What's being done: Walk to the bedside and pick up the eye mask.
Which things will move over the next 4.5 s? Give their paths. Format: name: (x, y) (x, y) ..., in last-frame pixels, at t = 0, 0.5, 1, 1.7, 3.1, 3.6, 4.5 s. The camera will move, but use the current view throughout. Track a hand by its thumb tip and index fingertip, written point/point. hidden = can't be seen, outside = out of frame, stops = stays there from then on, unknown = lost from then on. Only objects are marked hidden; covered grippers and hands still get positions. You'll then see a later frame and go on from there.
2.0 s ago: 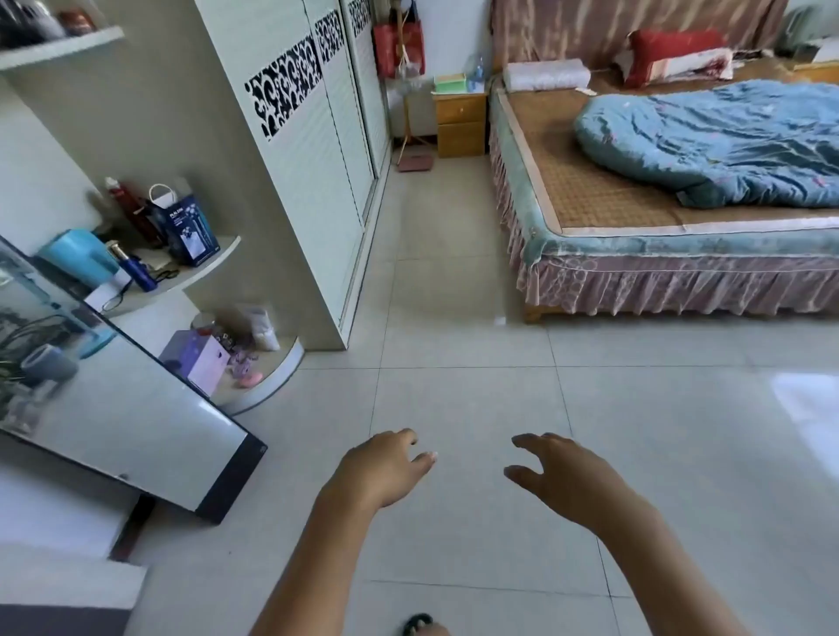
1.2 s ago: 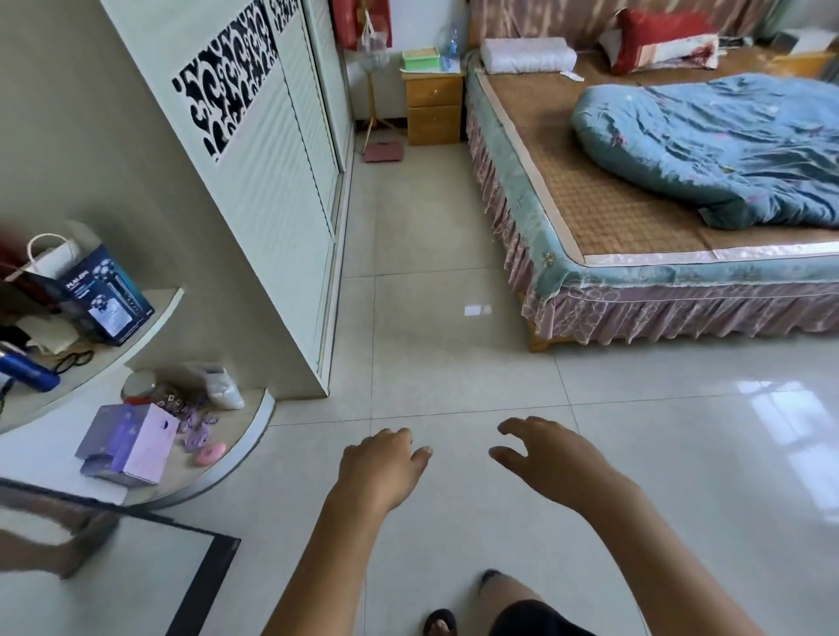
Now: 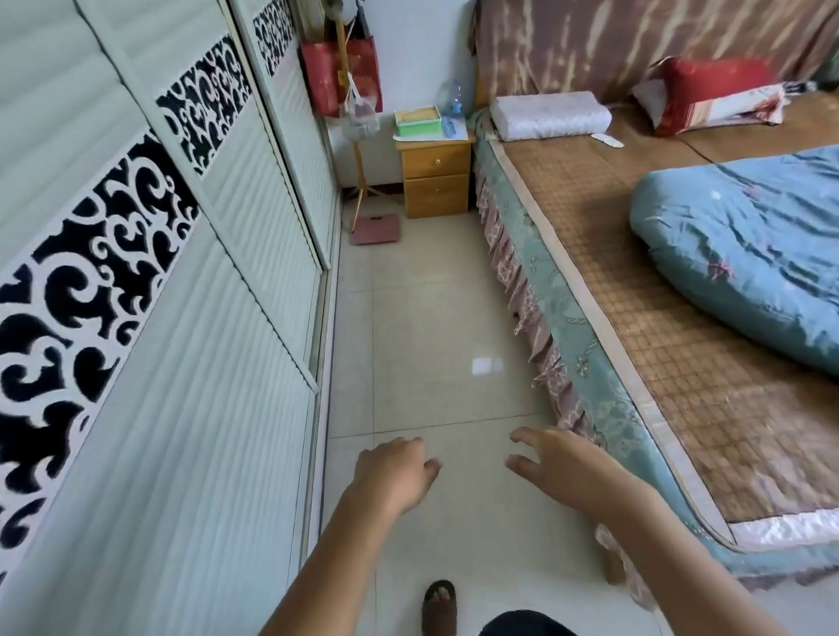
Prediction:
left hand: (437, 451)/(416, 456) (448, 262)/(432, 274) (448, 171)/(437, 183) (465, 114)/(456, 121) (578, 129)/(580, 132) (581, 156)/(590, 153) (582, 153)/(589, 152)
right hand: (504, 452)/(507, 428) (492, 269)/(498, 267) (482, 173)/(487, 175) (488, 111)/(493, 118) (587, 112)/(593, 115) (602, 141)/(606, 139) (601, 149)/(611, 148)

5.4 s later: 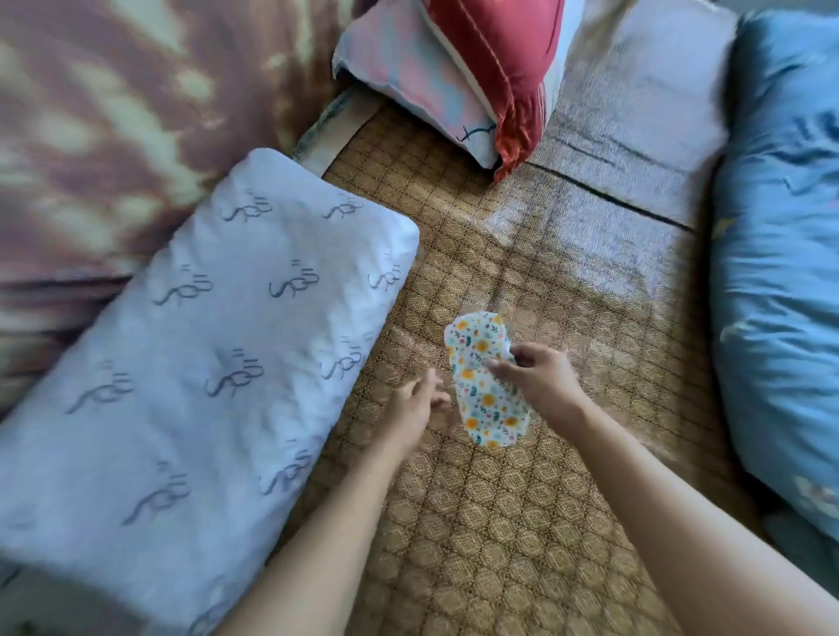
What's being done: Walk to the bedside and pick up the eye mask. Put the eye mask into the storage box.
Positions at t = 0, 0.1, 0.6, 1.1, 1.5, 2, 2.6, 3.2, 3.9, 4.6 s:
floral patterned eye mask: (485, 379) (470, 406) outside hidden hidden outside outside outside stops
left hand: (436, 369)/(448, 387) (426, 396)/(437, 415) outside unknown
right hand: (490, 361)/(492, 362) (468, 399)/(473, 400) outside unknown

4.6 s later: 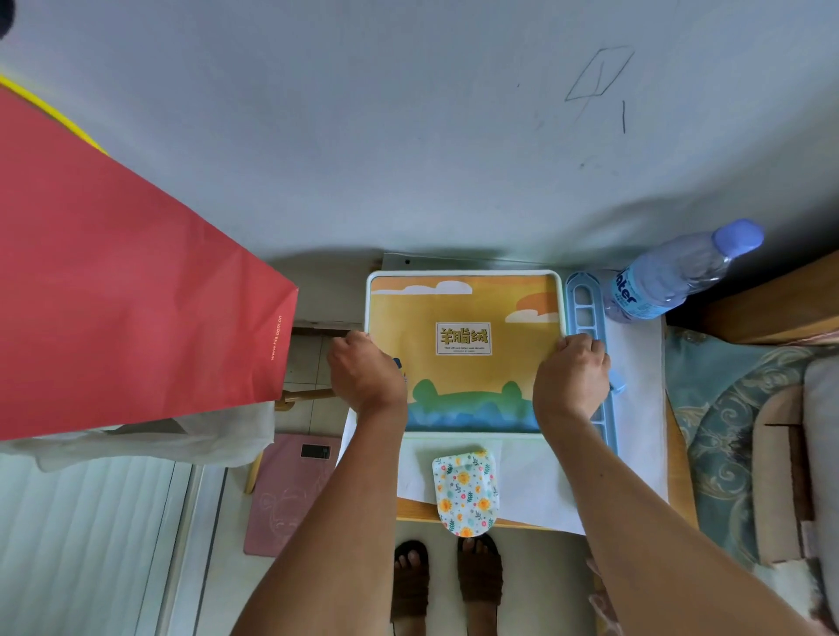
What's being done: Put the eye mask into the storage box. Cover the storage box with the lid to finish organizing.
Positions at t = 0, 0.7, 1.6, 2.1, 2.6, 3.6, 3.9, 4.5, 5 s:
floral patterned eye mask: (465, 493) (465, 493) (465, 493) (465, 493) (465, 493) (454, 499) (458, 461) (466, 373) (463, 376)
yellow illustrated box lid: (465, 351) (473, 340) (616, 466) (716, 517) (682, 490) (681, 491) (681, 491) (681, 491) (689, 493)
left hand: (363, 340)/(358, 344) (362, 334)/(369, 344) (499, 446)/(491, 445) (645, 522)/(618, 481) (591, 494)/(549, 456) (451, 505)/(439, 501) (445, 456)/(441, 457) (477, 411)/(457, 382) (590, 489)/(574, 486)
right hand: (574, 343)/(573, 348) (580, 303)/(583, 310) (738, 443)/(737, 444) (779, 518)/(820, 502) (722, 508)/(750, 481) (507, 514)/(496, 494) (588, 514)/(573, 493) (644, 524)/(637, 500) (641, 552)/(632, 502)

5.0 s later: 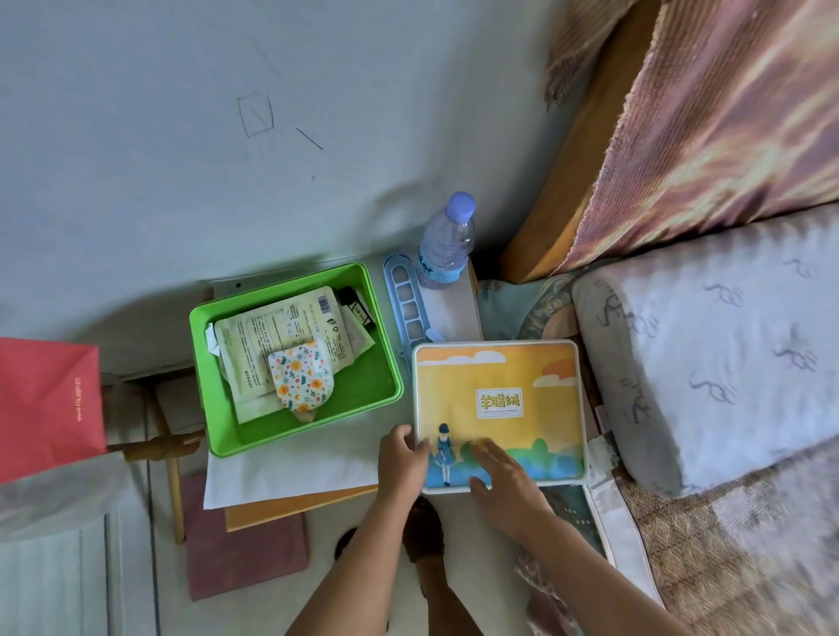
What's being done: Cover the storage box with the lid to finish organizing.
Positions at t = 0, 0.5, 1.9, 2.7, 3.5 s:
yellow illustrated box lid: (499, 414) (465, 411) (300, 355) (292, 342) (302, 344)
left hand: (428, 437)/(420, 438) (381, 439)/(378, 435) (214, 394)/(216, 403) (194, 364)/(210, 388) (179, 356)/(208, 383)
right hand: (471, 473)/(465, 435) (509, 428)/(533, 380) (389, 356)/(393, 360) (388, 337)/(382, 357) (402, 319)/(406, 341)

